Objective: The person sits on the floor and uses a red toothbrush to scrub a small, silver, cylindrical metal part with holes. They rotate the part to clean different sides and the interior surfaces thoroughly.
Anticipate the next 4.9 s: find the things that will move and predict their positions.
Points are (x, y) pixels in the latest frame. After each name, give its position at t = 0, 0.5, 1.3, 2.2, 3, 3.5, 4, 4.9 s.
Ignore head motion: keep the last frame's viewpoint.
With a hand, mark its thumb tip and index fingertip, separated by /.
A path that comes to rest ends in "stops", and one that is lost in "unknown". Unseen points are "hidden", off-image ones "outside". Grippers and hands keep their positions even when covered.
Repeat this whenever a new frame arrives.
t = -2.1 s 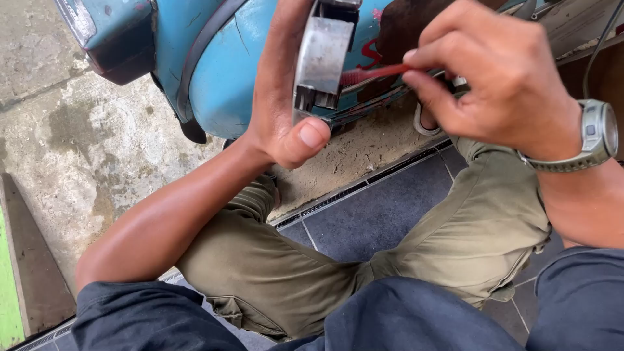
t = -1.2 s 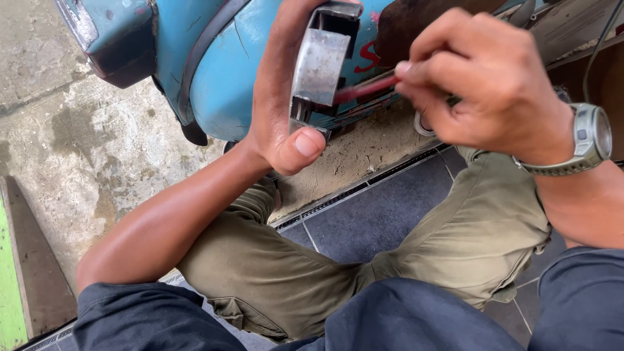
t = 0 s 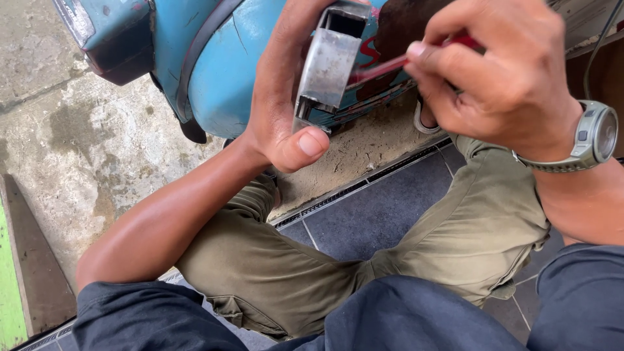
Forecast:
silver metal clutch basket with holes: (330, 66) (326, 73) (317, 73) (307, 60) (317, 55) (317, 50) (319, 53) (316, 56)
red toothbrush: (404, 60) (404, 82) (392, 79) (397, 58) (398, 61) (400, 62) (402, 58) (407, 44)
left hand: (325, 142)/outside (322, 153)/(332, 5) (316, 153)/outside (286, 104)/outside (301, 98)/outside (301, 87)/outside (294, 79)/outside (308, 109)/outside
right hand: (417, 48)/(428, 61) (420, 69)/(431, 82) (399, 63)/(414, 75) (414, 51)/(426, 49) (412, 56)/(420, 49) (414, 56)/(422, 51) (419, 55)/(425, 46) (420, 43)/(429, 35)

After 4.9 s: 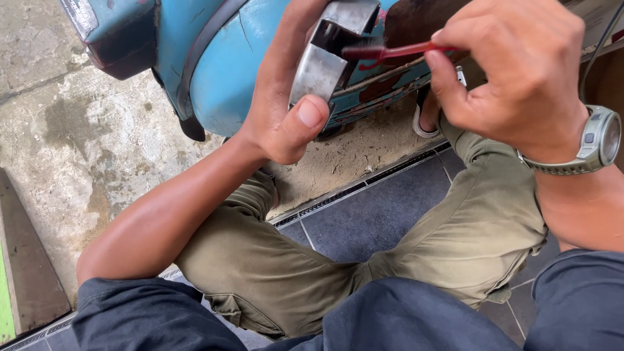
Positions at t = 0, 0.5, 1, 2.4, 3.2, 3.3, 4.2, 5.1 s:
silver metal clutch basket with holes: (332, 55) (331, 57) (332, 62) (328, 68) (328, 69) (330, 68) (332, 56) (339, 53)
red toothbrush: (419, 48) (419, 50) (418, 57) (394, 86) (395, 91) (386, 109) (415, 70) (412, 81)
left hand: (321, 107)/outside (322, 120)/(336, 0) (324, 131)/(340, 3) (323, 147)/(334, 7) (317, 146)/(328, 7) (315, 142)/(322, 1) (297, 67)/(358, 1) (313, 76)/outside
right hand: (432, 47)/(442, 39) (424, 52)/(436, 43) (427, 57)/(435, 48) (407, 86)/(412, 80) (409, 92)/(414, 85) (400, 110)/(403, 102) (429, 72)/(433, 61) (424, 82)/(430, 71)

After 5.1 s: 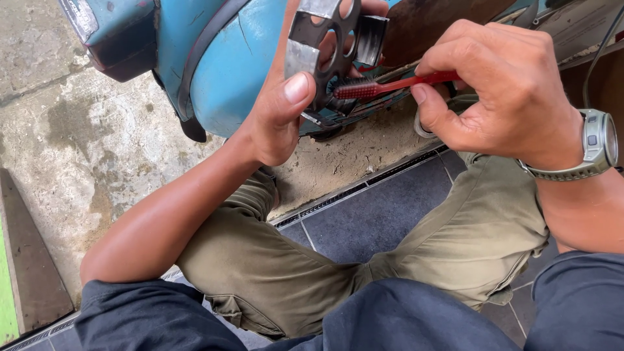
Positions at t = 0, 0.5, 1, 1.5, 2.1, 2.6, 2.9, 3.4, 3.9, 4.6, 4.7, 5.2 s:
silver metal clutch basket with holes: (334, 55) (333, 57) (336, 58) (343, 63) (345, 65) (344, 62) (346, 63) (341, 60) (338, 60) (340, 66) (339, 68) (335, 70)
red toothbrush: (409, 82) (409, 74) (397, 88) (392, 92) (392, 95) (401, 86) (397, 92) (401, 84) (401, 84) (404, 78) (400, 88) (398, 89)
left hand: (308, 78)/outside (307, 85)/outside (324, 122)/outside (336, 137)/(350, 3) (336, 139)/(352, 5) (335, 136)/(346, 5) (339, 139)/(351, 6) (335, 131)/outside (331, 133)/outside (320, 120)/outside (317, 126)/outside (322, 126)/(334, 1)
right hand: (421, 83)/(427, 71) (427, 73)/(429, 62) (413, 86)/(417, 84) (408, 89)/(412, 90) (407, 91)/(412, 89) (416, 80)/(420, 79) (412, 90)/(415, 86) (418, 81)/(416, 75) (417, 80)/(413, 75) (422, 75)/(420, 69) (417, 88)/(414, 81) (414, 88)/(413, 82)

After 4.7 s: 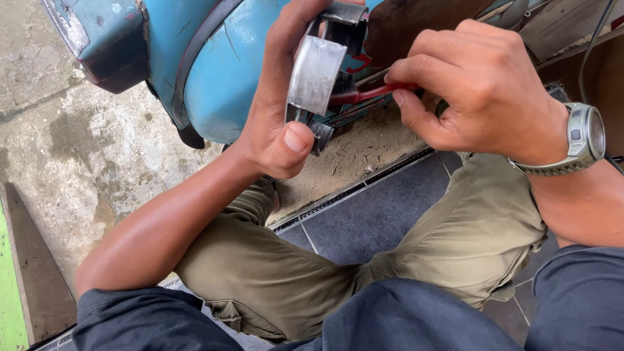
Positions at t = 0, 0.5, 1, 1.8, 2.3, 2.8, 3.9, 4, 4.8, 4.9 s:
red toothbrush: (388, 89) (387, 90) (378, 100) (373, 116) (375, 114) (387, 91) (395, 77) (395, 77) (419, 46) (428, 34)
left hand: (303, 133)/(318, 5) (308, 131)/(313, 7) (309, 143)/(318, 16) (313, 135)/(315, 8) (302, 126)/(300, 5) (298, 118)/(297, 4) (280, 87)/outside (280, 86)/outside (246, 63)/(310, 77) (259, 65)/(309, 80)
right hand: (405, 88)/(402, 81) (403, 87)/(401, 82) (391, 98)/(388, 91) (383, 121)/(376, 115) (388, 117)/(380, 112) (400, 94)/(392, 86) (407, 80)/(401, 70) (407, 80)/(401, 70) (427, 47)/(422, 37) (436, 35)/(430, 22)

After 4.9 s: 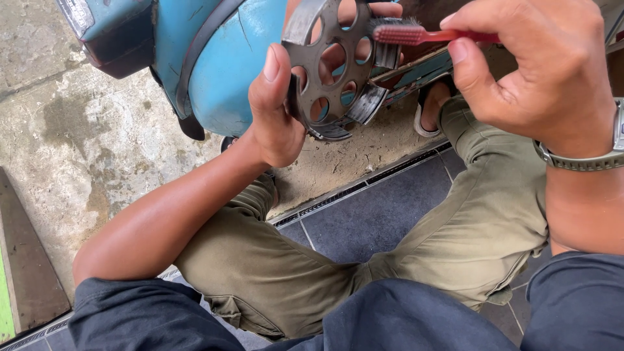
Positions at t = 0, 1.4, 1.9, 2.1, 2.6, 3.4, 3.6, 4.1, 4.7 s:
silver metal clutch basket with holes: (336, 61) (356, 74) (360, 76) (359, 74) (352, 68) (352, 68) (350, 66) (351, 67) (357, 66)
red toothbrush: (450, 35) (430, 40) (430, 39) (472, 28) (466, 32) (475, 19) (487, 15) (455, 25) (429, 68)
left hand: (279, 56)/(327, 75) (315, 69)/outside (314, 76)/outside (293, 57)/(370, 36) (269, 30)/(362, 5) (265, 12)/(368, 34) (262, 11)/(365, 31) (336, 37)/(366, 3) (347, 54)/(361, 6)
right hand: (459, 37)/(454, 23) (445, 42)/(447, 29) (441, 40)/(447, 29) (485, 26)/(491, 7) (475, 35)/(486, 17) (488, 24)/(497, 6) (499, 18)/outside (474, 26)/(481, 16) (447, 75)/(446, 70)

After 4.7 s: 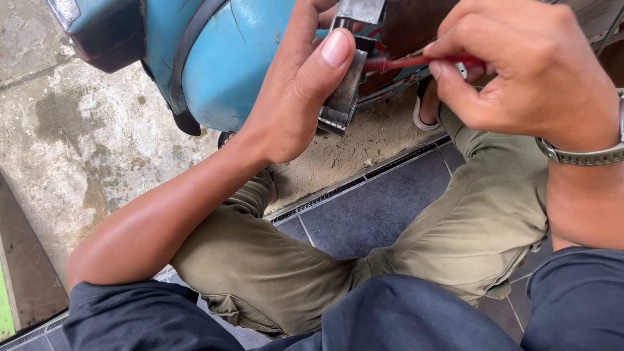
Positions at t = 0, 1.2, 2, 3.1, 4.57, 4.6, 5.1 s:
silver metal clutch basket with holes: (350, 59) (341, 57) (331, 58) (332, 59) (337, 65) (337, 65) (357, 71)
red toothbrush: (425, 59) (405, 62) (410, 63) (404, 75) (408, 58) (412, 54) (391, 80)
left hand: (338, 46)/outside (326, 81)/outside (316, 87)/outside (313, 79)/outside (316, 95)/outside (319, 98)/outside (341, 113)/(361, 1)
right hand: (444, 67)/(443, 61) (430, 66)/(429, 63) (430, 71)/(433, 65) (424, 81)/(416, 64) (422, 63)/(414, 56) (426, 54)/(419, 47) (420, 77)/(401, 74)

